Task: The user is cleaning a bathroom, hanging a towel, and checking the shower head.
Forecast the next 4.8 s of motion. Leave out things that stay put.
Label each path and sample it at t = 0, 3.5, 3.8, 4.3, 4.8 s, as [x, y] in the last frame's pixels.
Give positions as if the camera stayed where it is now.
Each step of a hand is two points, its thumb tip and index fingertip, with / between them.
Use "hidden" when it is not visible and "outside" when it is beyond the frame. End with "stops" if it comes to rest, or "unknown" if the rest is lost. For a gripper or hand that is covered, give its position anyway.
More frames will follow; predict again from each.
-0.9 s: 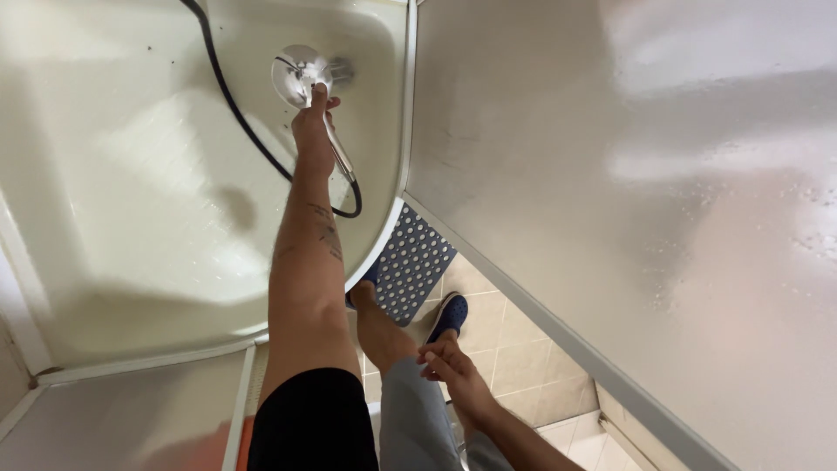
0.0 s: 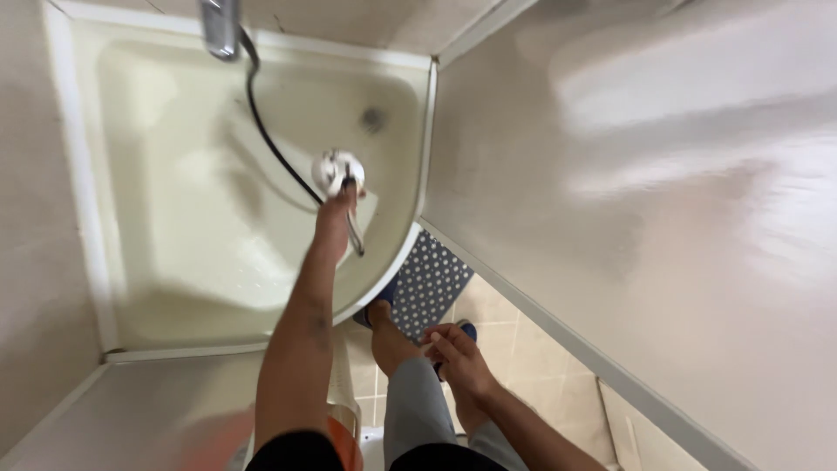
chrome handheld shower head with black hose: [339, 178] [212, 317] [156, 262] [160, 145] [198, 222]
left hand: [349, 190]/[358, 189] [217, 325]/[237, 322] [177, 273]/[178, 277] [179, 171]/[194, 172] [195, 245]/[233, 249]
right hand: [436, 335]/[427, 334] [249, 70]/outside [402, 337]/[394, 314] [555, 382]/[544, 351] [549, 392]/[538, 358]

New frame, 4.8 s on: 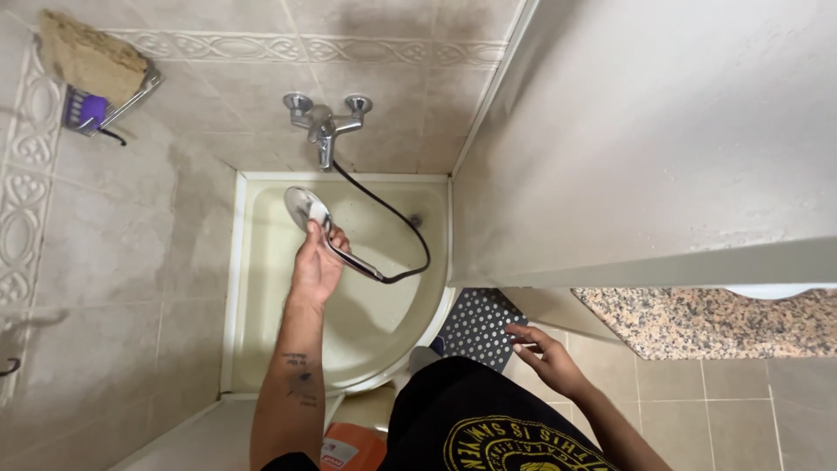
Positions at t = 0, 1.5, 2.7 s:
right hand: [516, 348]/[509, 329] [547, 412]/[545, 396] outside

